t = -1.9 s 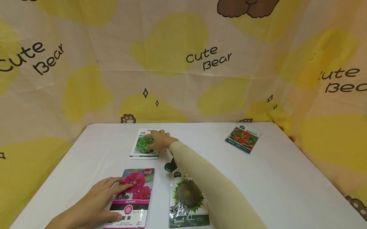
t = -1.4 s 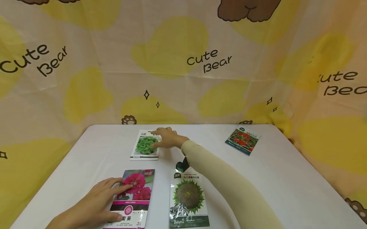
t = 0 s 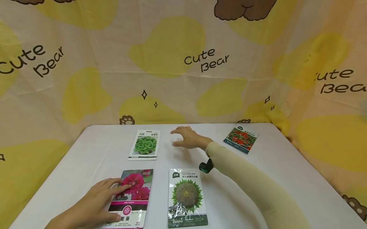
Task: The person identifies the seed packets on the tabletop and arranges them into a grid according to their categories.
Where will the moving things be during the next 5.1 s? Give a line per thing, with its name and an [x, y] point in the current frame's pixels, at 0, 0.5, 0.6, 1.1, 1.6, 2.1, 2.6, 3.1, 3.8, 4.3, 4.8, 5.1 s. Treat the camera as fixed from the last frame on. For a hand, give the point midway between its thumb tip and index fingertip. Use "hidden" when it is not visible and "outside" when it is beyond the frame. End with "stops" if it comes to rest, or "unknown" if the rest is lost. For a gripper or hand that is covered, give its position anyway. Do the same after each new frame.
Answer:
red chili pepper seed packet: [241, 139] [241, 139] [241, 139] [241, 139] [240, 138] [241, 138] [241, 138] [241, 138] [239, 139] [235, 140] [228, 140] [223, 140]
right hand: [169, 139] [187, 136] [194, 134] [220, 132] [233, 135] [238, 134] [243, 137] [242, 138] [239, 139] [233, 140] [227, 139] [222, 139]

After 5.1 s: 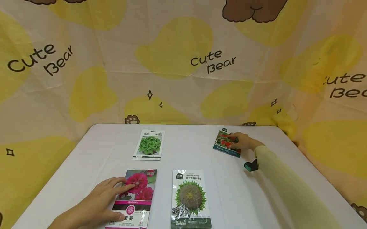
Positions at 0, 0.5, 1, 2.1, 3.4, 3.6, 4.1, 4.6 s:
red chili pepper seed packet: [228, 142] [221, 141] [217, 142] [212, 141] [206, 141] [205, 142] [201, 141] [198, 141]
right hand: [227, 142] [219, 141] [215, 141] [210, 141] [203, 142] [202, 141] [199, 141] [195, 141]

